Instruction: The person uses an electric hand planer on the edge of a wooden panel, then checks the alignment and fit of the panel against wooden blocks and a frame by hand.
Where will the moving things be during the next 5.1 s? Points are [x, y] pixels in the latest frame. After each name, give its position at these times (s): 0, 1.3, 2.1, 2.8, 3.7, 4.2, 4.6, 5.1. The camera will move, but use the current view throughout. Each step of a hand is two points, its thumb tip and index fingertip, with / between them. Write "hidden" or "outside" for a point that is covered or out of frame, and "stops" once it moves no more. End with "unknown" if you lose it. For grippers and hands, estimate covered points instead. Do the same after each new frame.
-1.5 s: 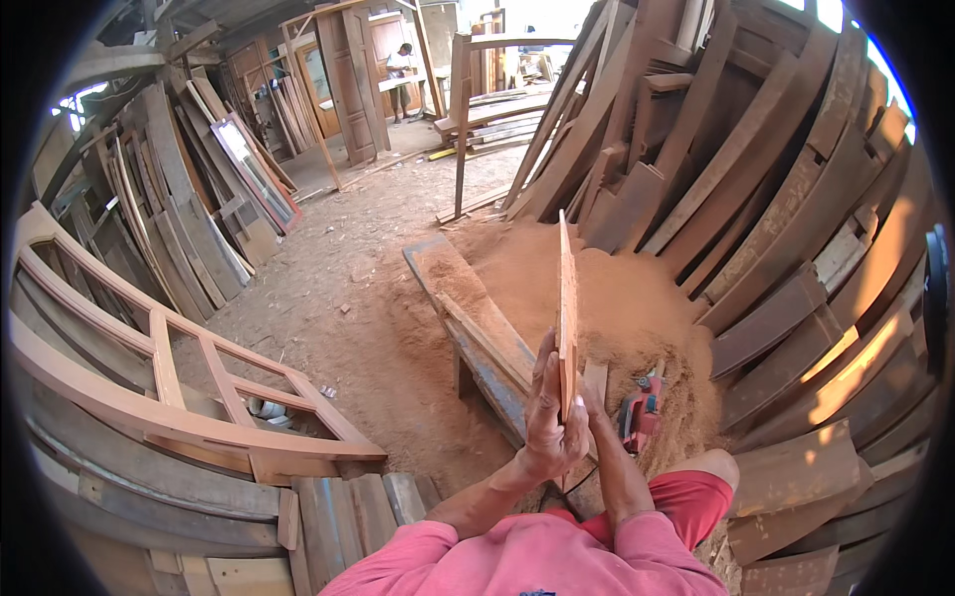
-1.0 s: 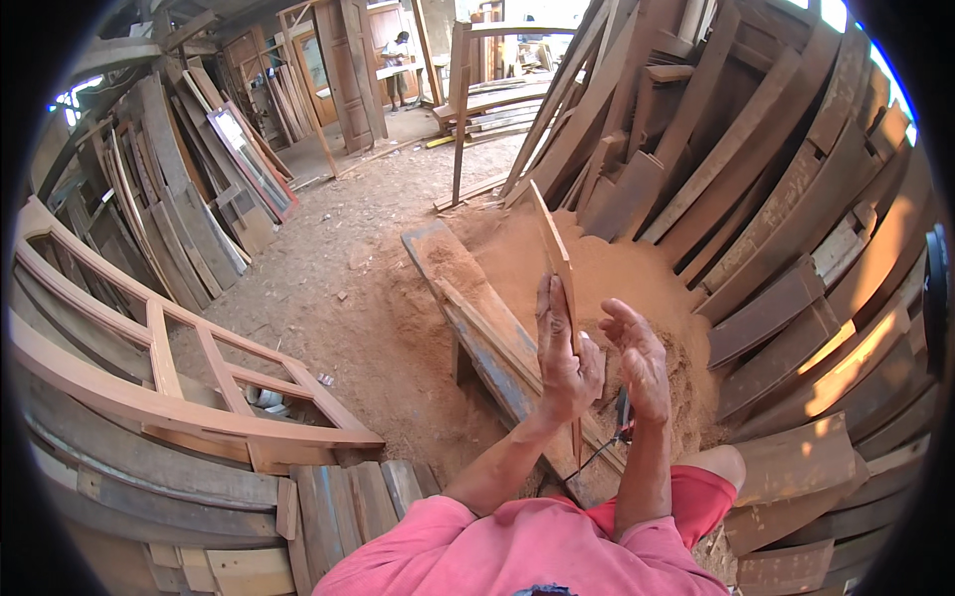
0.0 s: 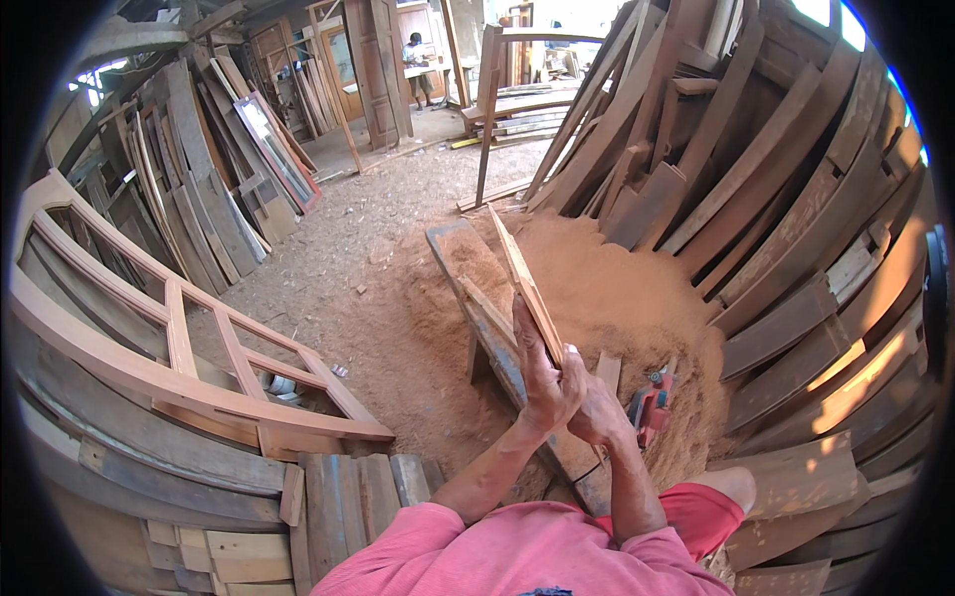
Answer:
light wooden raised panel: [528, 295] [467, 372] [484, 379] [459, 389] [427, 416] [439, 466] [450, 467] [460, 469]
long narrow wooden strip: [494, 316] [494, 316] [494, 316] [494, 316] [494, 316] [494, 316] [534, 354] [556, 370]
left hand: [568, 352]/[517, 307] [376, 353]/[409, 321] [404, 375]/[435, 346] [355, 382]/[380, 355] [293, 430]/[325, 402] [325, 488]/[324, 482] [337, 490]/[337, 485] [345, 493]/[350, 494]
right hand: [568, 403]/[568, 353] [549, 422]/[555, 395] [557, 423]/[563, 400] [586, 439]/[584, 447] [577, 429]/[573, 436] [557, 426]/[557, 427] [583, 414]/[587, 413] [602, 458]/[609, 447]

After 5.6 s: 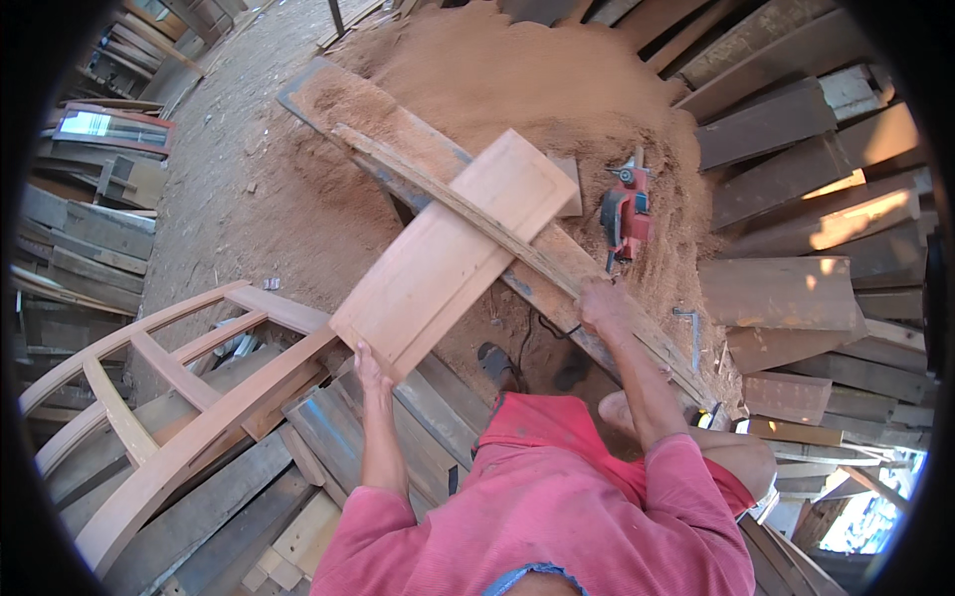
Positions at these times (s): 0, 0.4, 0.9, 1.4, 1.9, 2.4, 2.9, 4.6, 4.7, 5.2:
light wooden raised panel: [452, 256] [454, 199] [448, 199] [455, 201] [460, 198] [452, 207] [456, 199] [447, 181] [455, 180] [418, 145]
long narrow wooden strip: [519, 249] [539, 271] [534, 259] [514, 246] [498, 228] [476, 218] [451, 199] stops
left hand: [358, 341]/[365, 337] [360, 282]/[373, 285] [357, 280]/[372, 279] [377, 273]/[381, 275] [389, 284]/[391, 285] [388, 303]/[392, 297] [376, 286]/[380, 284] [393, 281]/[399, 275] [395, 277]/[400, 271] [352, 221]/[356, 224]
right hand: [586, 300]/[588, 288] [572, 308]/[573, 301] [577, 292]/[580, 282] [580, 313]/[585, 289] [563, 287]/[579, 256] [503, 201]/[522, 197] [541, 190]/[555, 197] [531, 222]/[558, 202] [523, 177]/[533, 176] [488, 154]/[501, 147]

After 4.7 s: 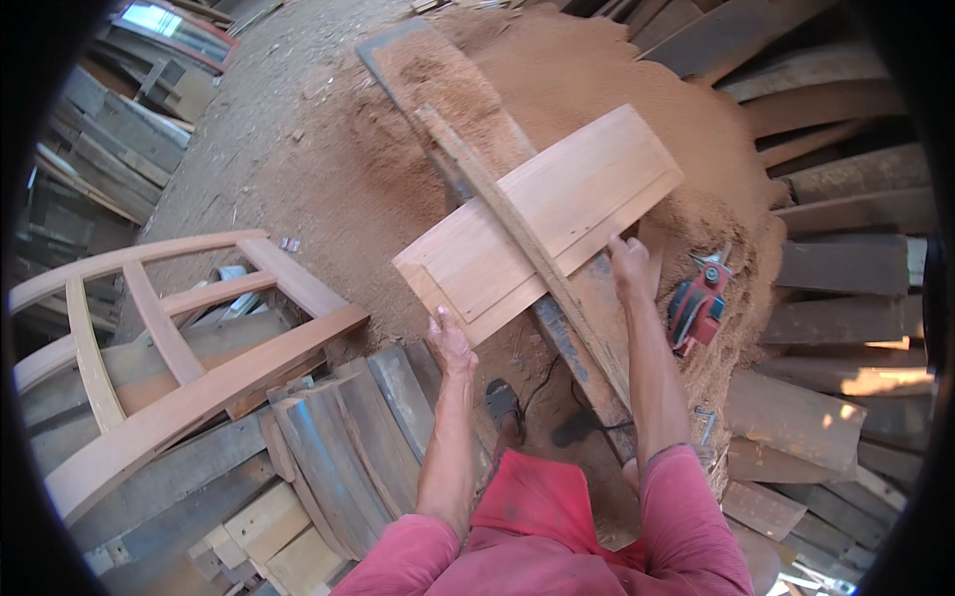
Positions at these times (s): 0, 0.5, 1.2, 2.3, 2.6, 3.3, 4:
light wooden raised panel: [540, 223] [507, 165] [511, 165] [515, 166] [501, 171] stops
red electric hand planer: [697, 305] [697, 305] [693, 296] [707, 279] [597, 256] [443, 282] [404, 223]
left hand: [435, 308]/[441, 300] [401, 226]/[404, 229] [389, 226]/[395, 230] [425, 245]/[428, 252] [454, 314]/[455, 320] [424, 309]/[393, 301] [372, 238]/[368, 236]
right hand: [609, 240]/[616, 239] [580, 201]/[593, 195] [695, 299]/[716, 293] [721, 271]/[723, 257] [607, 269]/[607, 248] [420, 318]/[424, 303] [363, 245]/[374, 231]

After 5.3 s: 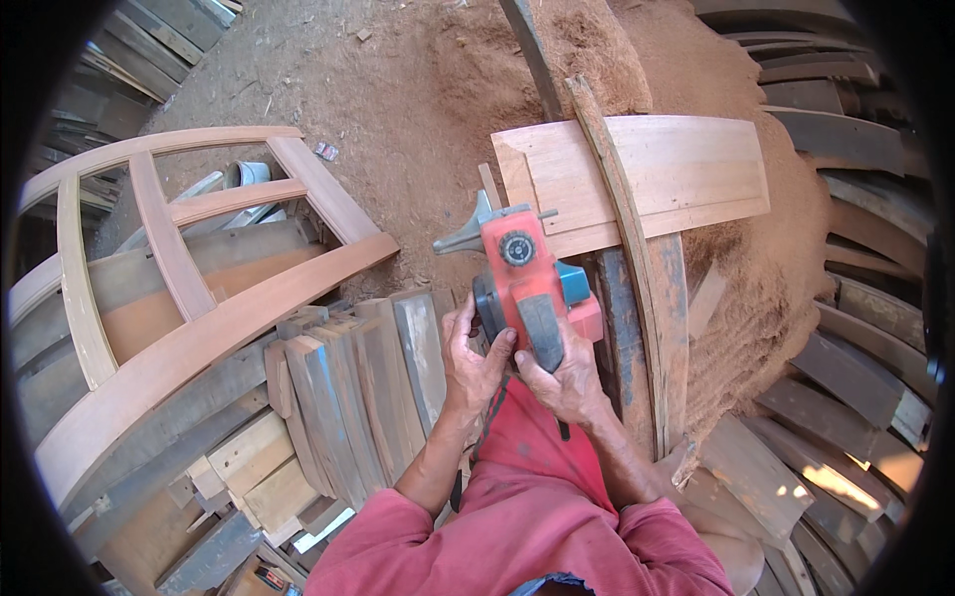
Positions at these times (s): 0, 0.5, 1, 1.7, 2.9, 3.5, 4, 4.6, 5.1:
red electric hand planer: [533, 291] [528, 268] [513, 201] [477, 270] [756, 340] [743, 344] stops
small grooved wooden block: [707, 301] [707, 301] [707, 301] [707, 301] [707, 301] [704, 297] [741, 292] [676, 289] [465, 298]
left hand: [518, 332]/[476, 294] [507, 302]/[479, 272] [487, 226]/[467, 208] [382, 286]/[391, 278] [482, 204]/[486, 211] [483, 210]/[488, 219] [488, 209]/[494, 218] [585, 313]/[581, 299] [462, 284]/[435, 268]
right hand: [524, 356]/[538, 337] [514, 330]/[525, 313] [493, 248]/[507, 231] [476, 329]/[477, 291] [750, 337]/[751, 341] [676, 316]/[711, 304] [739, 332]/[723, 295] [679, 360]/[663, 292] [615, 218]/[637, 183]

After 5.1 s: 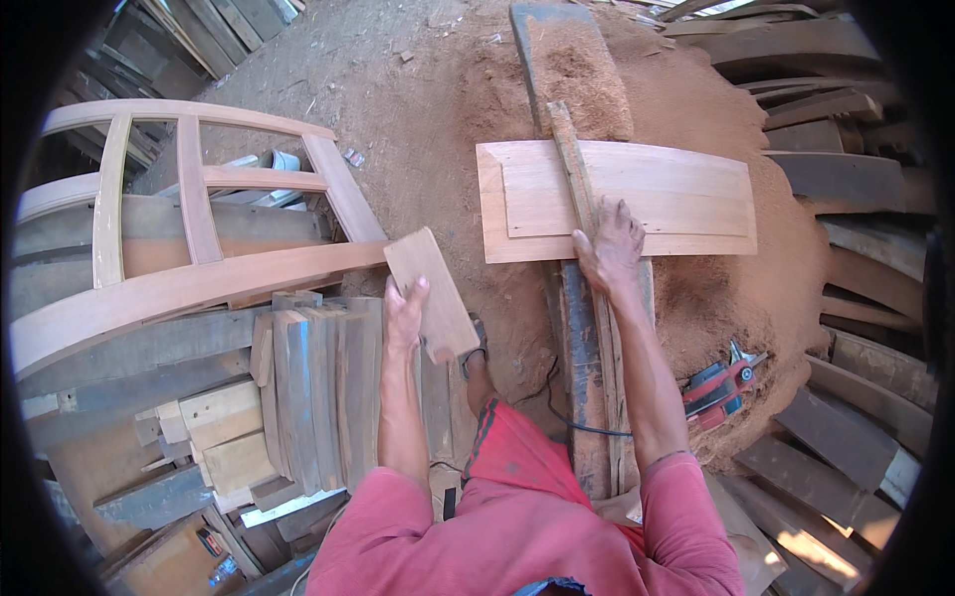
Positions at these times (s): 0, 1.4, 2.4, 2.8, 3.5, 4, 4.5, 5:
small grooved wooden block: [433, 295] [453, 216] [463, 326] [531, 422] [453, 243] [450, 190] [470, 310] [426, 317]
left hand: [429, 279]/[412, 265] [459, 193]/[444, 191] [406, 317]/[458, 277] [508, 383]/[553, 392] [451, 233]/[443, 223] [449, 175]/[446, 176] [467, 302]/[462, 290] [372, 311]/[428, 274]

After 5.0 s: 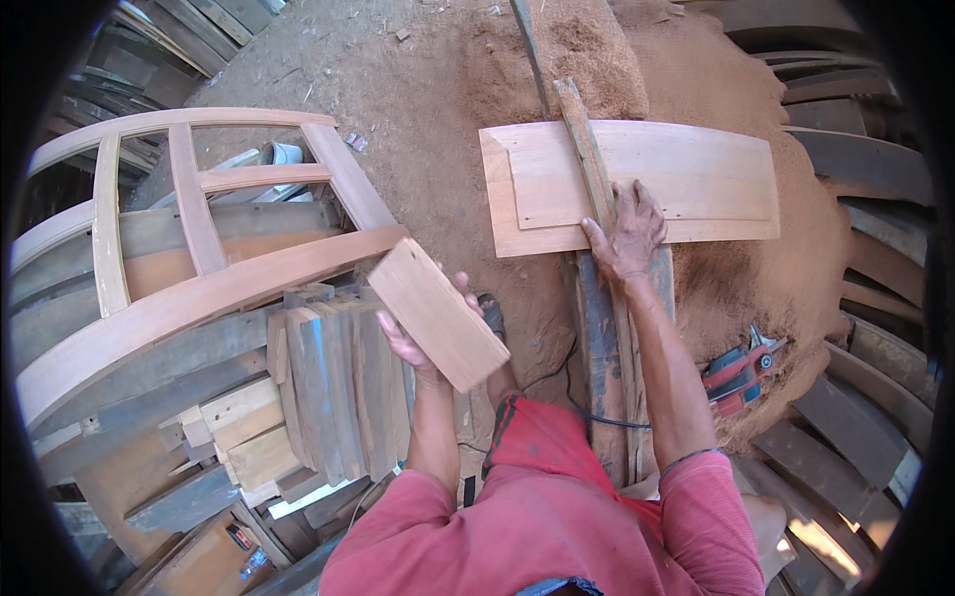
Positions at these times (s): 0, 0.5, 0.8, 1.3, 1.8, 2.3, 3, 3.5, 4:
light wooden raised panel: [630, 183] [630, 183] [630, 183] [630, 183] [630, 183] [634, 180] [618, 152] [623, 177] [625, 197]
small grooved wooden block: [439, 314] [448, 261] [450, 253] [505, 297] [592, 337] [618, 392] [608, 396] [611, 408] [617, 407]
left hand: [382, 311]/[438, 269] [434, 245]/[449, 236] [431, 231]/[456, 226] [477, 272]/[494, 263] [583, 278]/[570, 252] [547, 127]/[528, 121] [528, 131]/[511, 131] [533, 142]/[516, 134] [540, 228]/[521, 226]
right hand: [588, 224]/[618, 187] [589, 226]/[618, 187] [585, 228]/[615, 189] [591, 224]/[624, 189] [601, 332]/[598, 320] [629, 385]/[634, 377] [623, 394]/[635, 401] [627, 398]/[634, 401] [628, 402]/[632, 396]

